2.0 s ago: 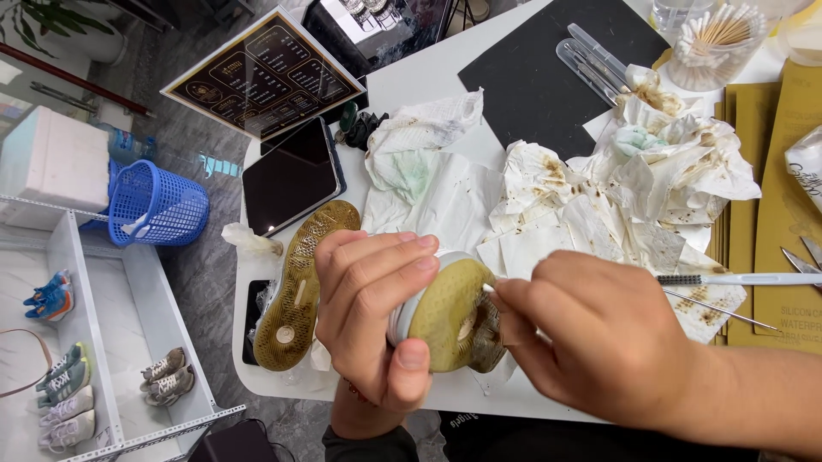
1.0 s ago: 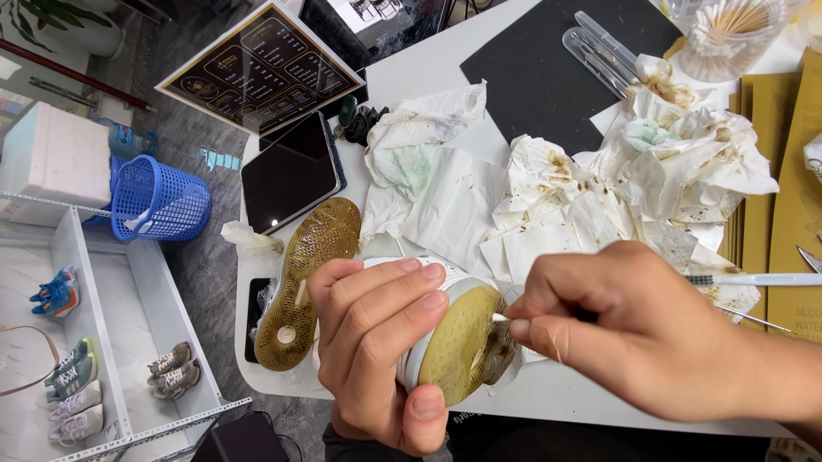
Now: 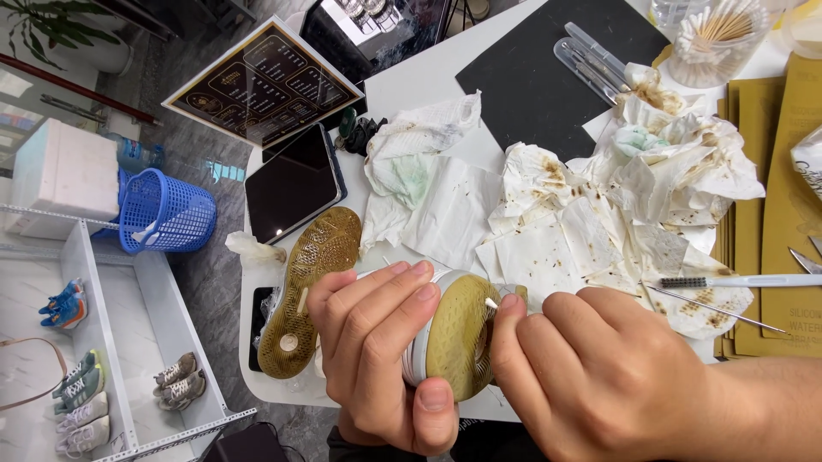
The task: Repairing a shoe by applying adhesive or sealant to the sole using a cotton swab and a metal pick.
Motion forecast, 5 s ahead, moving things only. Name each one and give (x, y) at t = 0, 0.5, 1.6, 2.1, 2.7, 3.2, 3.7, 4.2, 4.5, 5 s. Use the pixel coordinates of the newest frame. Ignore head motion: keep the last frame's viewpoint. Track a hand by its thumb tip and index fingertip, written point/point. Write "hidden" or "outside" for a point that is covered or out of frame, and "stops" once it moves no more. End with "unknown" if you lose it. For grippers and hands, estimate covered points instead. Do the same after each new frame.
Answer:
white sneaker with gum sole: (452, 330) (459, 340) (434, 297) (425, 293) (420, 285) (431, 295) (431, 288) (428, 287) (429, 296) (437, 295)
cotton swab: (495, 305) (497, 322) (481, 295) (495, 267) (472, 282) (478, 286) (501, 288) (485, 286) (482, 288) (498, 290)
left hand: (431, 376)/(425, 287) (426, 385)/(431, 307) (384, 330)/(410, 265) (373, 309)/(398, 251) (370, 303)/(399, 248) (392, 319)/(414, 251) (384, 306)/(413, 253) (379, 299)/(409, 247) (388, 311)/(410, 248) (399, 313)/(424, 254)
right hand: (543, 355)/(517, 301) (514, 327)/(513, 336) (498, 314)/(491, 292) (508, 281)/(512, 269) (490, 295)/(483, 267) (511, 313)/(493, 279) (517, 306)/(515, 303) (510, 301)/(508, 289) (521, 302)/(503, 278) (517, 300)/(518, 302)

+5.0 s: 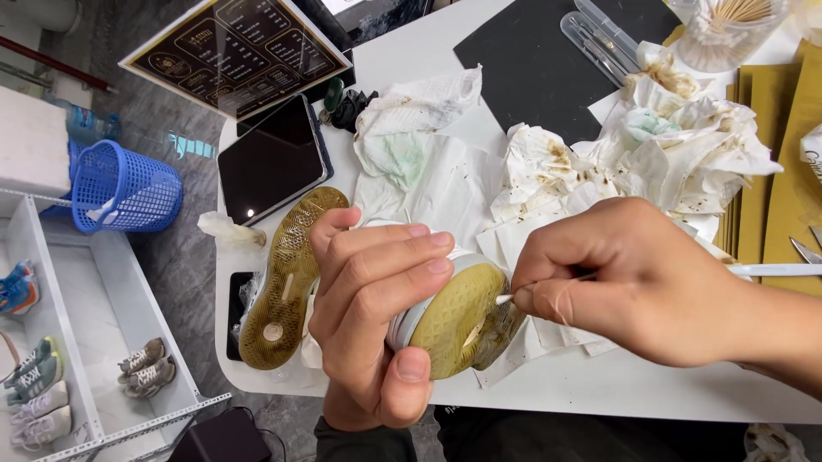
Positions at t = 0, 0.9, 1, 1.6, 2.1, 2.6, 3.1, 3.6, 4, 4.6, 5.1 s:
white sneaker with gum sole: (455, 314) (453, 311) (457, 309) (448, 310) (460, 328) (457, 311) (451, 279) (459, 311) (438, 283) (433, 275) (432, 288)
cotton swab: (510, 298) (506, 296) (510, 293) (503, 293) (511, 305) (515, 287) (507, 286) (511, 301) (517, 273) (499, 299) (502, 316)
left hand: (414, 339)/(438, 265) (413, 339)/(431, 256) (418, 340)/(436, 256) (412, 338)/(429, 258) (428, 348)/(433, 267) (406, 327)/(433, 260) (392, 293)/(419, 239) (418, 344)/(434, 264) (373, 283)/(406, 235) (353, 289)/(393, 243) (363, 328)/(404, 274)
right hand: (531, 309)/(532, 310) (533, 299)/(530, 287) (537, 299)/(533, 290) (531, 314)/(518, 293) (538, 329)/(533, 305) (536, 294)/(529, 307) (524, 298)/(519, 282) (523, 320)/(520, 298) (529, 293)/(537, 277) (526, 313)/(521, 296) (528, 327)/(521, 307)

